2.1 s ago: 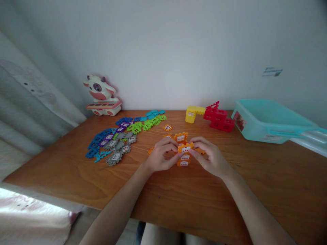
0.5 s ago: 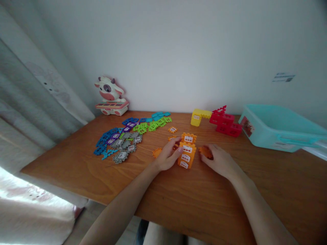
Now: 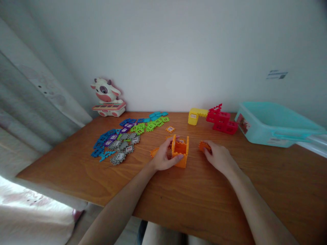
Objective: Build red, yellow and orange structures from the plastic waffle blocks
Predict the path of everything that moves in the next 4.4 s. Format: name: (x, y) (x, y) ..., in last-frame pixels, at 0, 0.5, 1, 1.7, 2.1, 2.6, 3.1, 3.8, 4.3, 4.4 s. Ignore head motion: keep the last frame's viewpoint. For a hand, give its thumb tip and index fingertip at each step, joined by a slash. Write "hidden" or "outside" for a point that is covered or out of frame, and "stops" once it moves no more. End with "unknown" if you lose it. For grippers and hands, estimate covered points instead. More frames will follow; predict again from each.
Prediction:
orange waffle block tower: (180, 152) (184, 151) (186, 152) (189, 158) (188, 158) (188, 158) (189, 156) (189, 155) stops
plain orange waffle tile: (204, 146) (216, 137) (205, 143) (192, 153) (189, 155) (191, 151) (190, 154) stops
left hand: (183, 157)/(179, 138) (182, 155)/(179, 142) (184, 156)/(179, 134) (186, 163)/(184, 138) (187, 167)/(184, 140) (187, 158)/(186, 140) (187, 158)/(185, 140) (186, 161)/(184, 138) stops
right hand: (205, 148)/(201, 143) (209, 135)/(217, 143) (209, 142)/(209, 137) (196, 153)/(194, 151) (194, 153)/(193, 152) (192, 153)/(190, 148) (194, 155)/(192, 138) (190, 157)/(190, 139) (189, 158)/(188, 142) (189, 160)/(189, 144)

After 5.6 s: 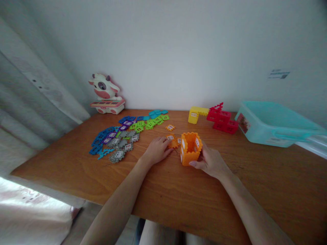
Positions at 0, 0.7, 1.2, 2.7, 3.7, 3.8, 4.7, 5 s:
plain orange waffle tile: (173, 144) (178, 150) (209, 145) (190, 149) (190, 147) (190, 146) (193, 150) (192, 150)
left hand: (172, 149)/(173, 143) (172, 162)/(172, 149) (185, 155)/(175, 132) (189, 158)/(186, 135) (188, 156)/(188, 137) (187, 153)/(189, 138) (189, 158)/(185, 134) (189, 158)/(187, 138)
right hand: (186, 161)/(190, 145) (191, 162)/(200, 147) (205, 147)/(207, 143) (197, 148)/(193, 143) (196, 149)/(189, 143) (195, 148)/(193, 140) (193, 156)/(192, 137) (192, 155)/(189, 140)

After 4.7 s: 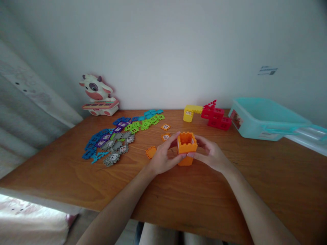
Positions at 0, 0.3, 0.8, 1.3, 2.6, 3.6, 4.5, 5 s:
left hand: (184, 156)/(179, 132) (185, 156)/(181, 136) (186, 157)/(184, 141) (188, 165)/(184, 148) (182, 158)/(176, 141) (181, 156)/(177, 141) (183, 151)/(179, 140) (181, 158)/(177, 141)
right hand: (188, 154)/(186, 136) (187, 154)/(184, 139) (186, 155)/(183, 140) (187, 153)/(184, 139) (190, 155)/(190, 141) (189, 147)/(193, 130) (186, 149)/(183, 140) (185, 156)/(184, 137)

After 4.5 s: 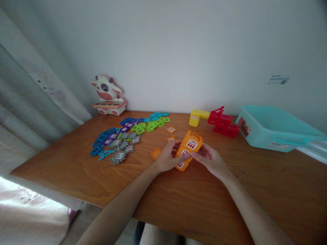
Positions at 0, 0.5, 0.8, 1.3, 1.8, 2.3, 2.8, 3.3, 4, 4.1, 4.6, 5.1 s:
orange waffle block tower: (188, 150) (189, 152) (188, 148) (190, 151) (198, 144) (187, 149) (182, 153) (182, 153) (184, 159) (185, 160) (171, 139) (172, 155)
plain orange waffle tile: (156, 154) (156, 154) (156, 154) (156, 154) (157, 152) (156, 143) stops
orange tile with white window: (181, 143) (181, 143) (181, 143) (181, 143) (181, 143) (181, 143) (187, 150) (194, 157) (199, 153) (200, 153) (204, 142) (198, 145)
orange tile with white window: (171, 140) (171, 140) (171, 140) (171, 140) (171, 140) (171, 140) (170, 140) (167, 149) (168, 146) stops
left hand: (190, 155)/(185, 144) (187, 161)/(183, 144) (187, 158)/(182, 142) (186, 159)/(183, 145) (162, 160)/(157, 148) (159, 146)/(156, 141) (173, 153)/(178, 145) (171, 153)/(173, 148) (187, 167)/(188, 150) (188, 168)/(189, 153) (177, 146)/(170, 131) (179, 163)/(176, 147)
right hand: (192, 153)/(189, 144) (191, 160)/(191, 141) (189, 160)/(192, 137) (186, 164)/(184, 152) (193, 156)/(194, 147) (182, 162)/(184, 152) (180, 170)/(180, 149) (190, 165)/(191, 155) (194, 154)/(193, 146) (195, 154)/(192, 145) (202, 142)/(200, 142) (196, 148)/(195, 139)

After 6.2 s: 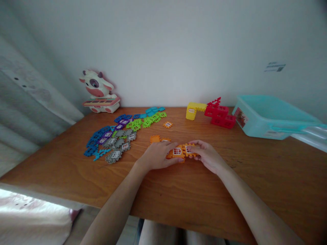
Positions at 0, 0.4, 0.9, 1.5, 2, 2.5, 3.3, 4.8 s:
orange waffle block tower: (173, 152) (174, 153) (175, 152) (177, 150) (167, 141) (169, 142) (172, 143) (174, 144)
orange tile with white window: (190, 150) (191, 151) (191, 151) (191, 148) (161, 121) (162, 124) (165, 130) (169, 127)
orange tile with white window: (166, 141) (166, 141) (166, 141) (166, 141) hidden hidden (195, 133) (199, 128)
left hand: (182, 160)/(179, 144) (182, 160)/(179, 144) (184, 160)/(181, 144) (186, 159)/(180, 143) (161, 129)/(162, 127) unknown
right hand: (186, 148)/(188, 145) (184, 148)/(186, 146) (182, 147)/(184, 146) (188, 139)/(186, 141) (197, 136)/(195, 138) (172, 154)/(165, 146) (187, 133)/(191, 129) (197, 128)/(198, 126)

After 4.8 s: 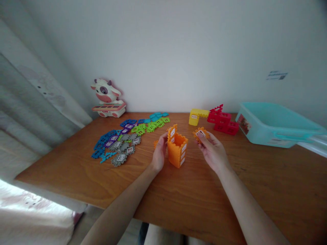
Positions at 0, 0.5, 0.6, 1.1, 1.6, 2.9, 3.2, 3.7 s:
orange waffle block tower: (177, 149) (177, 149) (177, 148) (179, 146) (181, 149) (182, 149) (181, 146) (185, 144)
orange tile with white window: (172, 133) (172, 133) (173, 131) (181, 130) (182, 131) (182, 132) (183, 131) (187, 129)
orange tile with white window: (201, 134) (201, 133) (203, 131) (200, 133) (184, 141) (183, 142) (181, 141) (186, 138)
left hand: (163, 140)/(170, 133) (183, 156)/(172, 133) (182, 153)/(170, 132) (173, 146)/(170, 136) (179, 150)/(178, 144) (178, 150)/(177, 145) (166, 138)/(167, 135) (164, 147)/(160, 142)
right hand: (199, 134)/(200, 132) (198, 135)/(202, 130) (200, 133)/(202, 131) (199, 137)/(206, 129) (188, 142)/(191, 132) (185, 150)/(186, 135) (187, 148)/(197, 129) (181, 152)/(184, 139)

